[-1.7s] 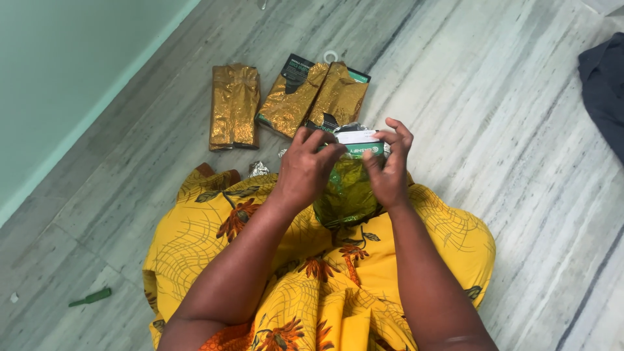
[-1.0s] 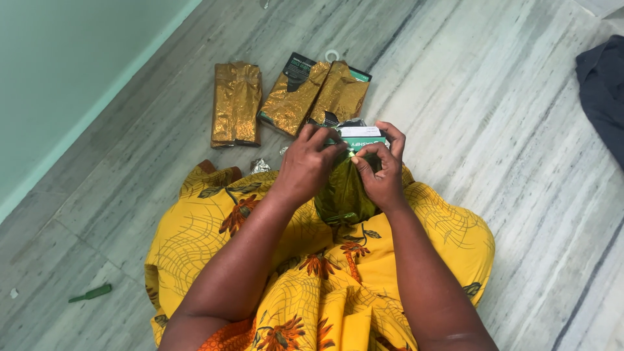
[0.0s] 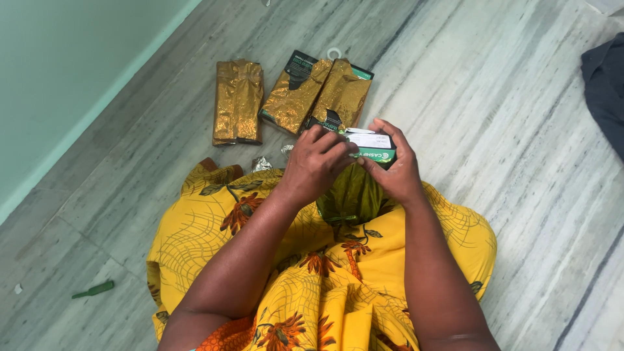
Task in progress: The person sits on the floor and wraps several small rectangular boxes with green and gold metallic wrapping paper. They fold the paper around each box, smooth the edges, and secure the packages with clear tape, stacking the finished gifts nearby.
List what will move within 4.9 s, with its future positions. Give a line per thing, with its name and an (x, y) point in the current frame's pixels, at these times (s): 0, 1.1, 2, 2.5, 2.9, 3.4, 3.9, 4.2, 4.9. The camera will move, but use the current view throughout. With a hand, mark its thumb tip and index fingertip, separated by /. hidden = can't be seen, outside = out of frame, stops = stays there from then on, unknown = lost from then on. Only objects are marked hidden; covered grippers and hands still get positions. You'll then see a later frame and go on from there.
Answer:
green foil-wrapped box: (353, 177) (243, 51) (221, 98) stops
gold foil-wrapped black box: (295, 92) (295, 92) (295, 92) (295, 92) (298, 83) (332, 59) (381, 91) (360, 69) (362, 137)
torn silver foil scrap: hidden hidden hidden hidden hidden (343, 108) (373, 157) (415, 144) hidden
left hand: (352, 160)/(352, 148) (235, 47)/(205, 28) (219, 85)/(179, 59) (304, 126)/(286, 79) (302, 132)/(287, 74) (313, 109)/(273, 42) (359, 141)/(324, 74) (318, 114)/(340, 96) (345, 129)/(333, 97)
right hand: (359, 159)/(375, 121) (448, 130)/(451, 125) (435, 128)/(432, 123) (427, 127)/(425, 121) (422, 127)/(421, 122) (391, 137)/(388, 128) (370, 151)/(380, 139) (404, 147)/(422, 126) (376, 148)/(402, 121)

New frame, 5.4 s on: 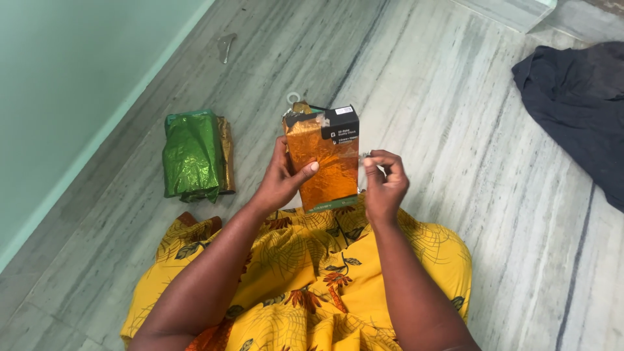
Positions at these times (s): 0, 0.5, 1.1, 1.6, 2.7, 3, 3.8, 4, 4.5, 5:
gold foil-wrapped black box: (324, 161) (315, 157) (331, 170) (314, 184) (286, 150) (288, 151) (308, 167) (311, 182) (321, 192) (320, 194)
left hand: (317, 165)/(300, 136) (318, 164)/(292, 142) (353, 223)/(352, 177) (309, 163)/(286, 131) (262, 140)/(238, 129) (268, 144)/(240, 132) (302, 156)/(283, 134) (314, 167)/(299, 144) (331, 189)/(315, 154) (331, 187)/(319, 157)
right hand: (365, 161)/(372, 159) (338, 177)/(336, 168) (355, 169)/(356, 147) (363, 173)/(346, 155) (306, 203)/(336, 146) (311, 188)/(327, 159) (313, 186)/(338, 148) (327, 179)/(362, 140) (335, 179)/(362, 142) (341, 186)/(347, 149)

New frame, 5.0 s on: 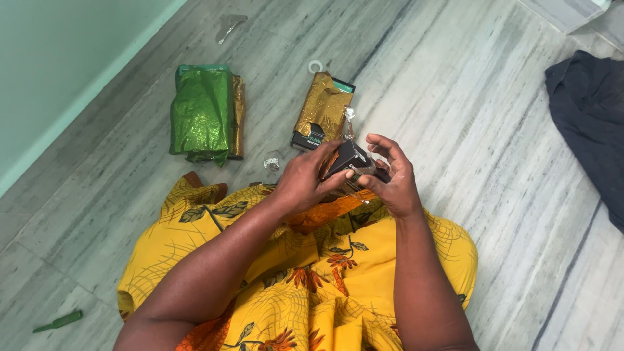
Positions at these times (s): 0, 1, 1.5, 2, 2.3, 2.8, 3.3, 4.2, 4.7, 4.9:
gold foil-wrapped black box: (341, 182) (330, 164) (300, 131) (292, 124) (297, 122) (310, 133) (320, 143) (286, 120) stops
left hand: (351, 176)/(341, 141) (314, 127)/(306, 108) (259, 109)/(265, 99) (254, 106)/(255, 95) (261, 107)/(258, 98) (278, 108)/(278, 100) (293, 112)/(290, 101) (239, 101)/(248, 91) (248, 101)/(252, 94) (250, 100)/(256, 94)
right hand: (362, 177)/(371, 137) (395, 144)/(394, 134) (318, 180)/(324, 168) (313, 182)/(313, 175) (317, 179)/(317, 173) (330, 180)/(332, 176) (375, 156)/(374, 151) (327, 178)/(329, 167) (333, 174)/(326, 168) (337, 173)/(330, 167)

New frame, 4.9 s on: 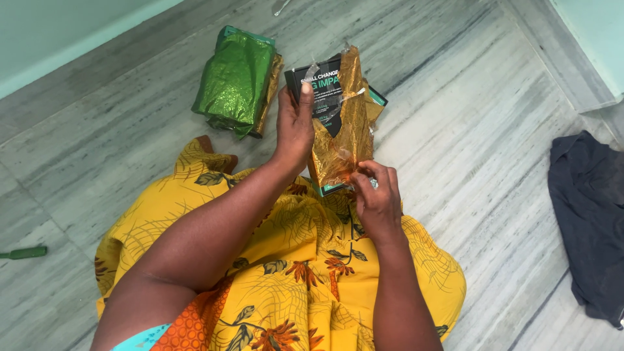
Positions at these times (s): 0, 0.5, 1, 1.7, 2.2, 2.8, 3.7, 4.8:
gold foil-wrapped black box: (331, 121) (335, 124) (339, 126) (340, 129) (344, 136) (342, 137) (350, 159) (340, 186)
left hand: (304, 86)/(306, 83) (311, 89)/(309, 84) (320, 101)/(314, 90) (323, 101)/(315, 91) (329, 105)/(324, 94) (319, 102)/(319, 95) (341, 117)/(348, 111) (361, 158)/(356, 145)
right hand: (356, 183)/(353, 175) (353, 180)/(368, 169) (363, 177)/(368, 177) (359, 180)/(372, 163) (365, 176)/(369, 176) (338, 181)/(342, 182) (386, 179)/(410, 160) (359, 173)/(370, 164)

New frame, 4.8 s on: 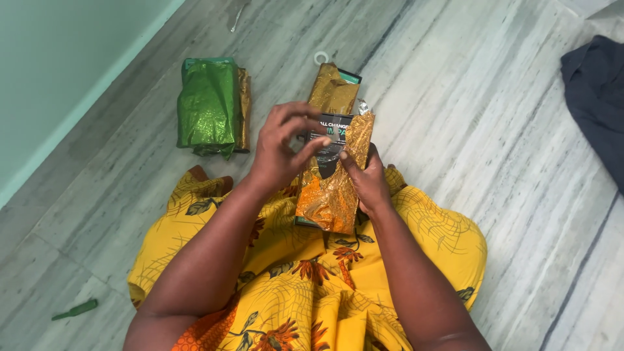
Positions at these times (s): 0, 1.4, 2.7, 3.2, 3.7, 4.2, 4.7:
gold foil-wrapped black box: (332, 173) (336, 170) (366, 154) (371, 142) (367, 147) (365, 152) (368, 155)
left hand: (328, 143)/(318, 131) (319, 170)/(335, 162) (328, 149)/(333, 140) (345, 154)/(314, 110) (343, 154)/(331, 123) (340, 153)/(333, 132) (345, 161)/(331, 140)
right hand: (343, 155)/(359, 139) (348, 152)/(351, 144) (370, 145)/(395, 126) (376, 146)/(408, 125) (375, 150)/(397, 125) (393, 151)/(387, 126) (398, 153)/(391, 130)

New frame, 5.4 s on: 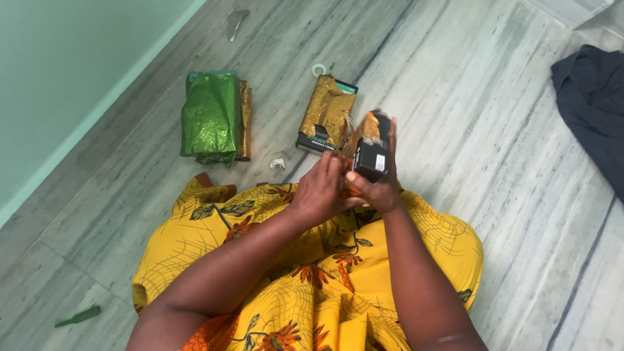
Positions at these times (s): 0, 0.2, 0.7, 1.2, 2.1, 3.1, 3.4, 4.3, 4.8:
gold foil-wrapped black box: (368, 156) (355, 160) (339, 174) (331, 177) (333, 176) (339, 178) (341, 178) (342, 175) (335, 181)
left hand: (361, 205)/(340, 164) (355, 204)/(345, 161) (321, 171)/(323, 150) (319, 151)/(316, 145) (320, 134)/(316, 125) (329, 152)/(331, 141) (331, 148)/(333, 141) (331, 141)/(327, 119) (335, 138)/(329, 145)
right hand: (352, 175)/(390, 124) (354, 169)/(363, 126) (346, 174)/(347, 146) (337, 186)/(334, 155) (341, 175)/(347, 145) (351, 172)/(343, 159) (352, 171)/(345, 158) (350, 171)/(342, 157) (344, 183)/(332, 171)

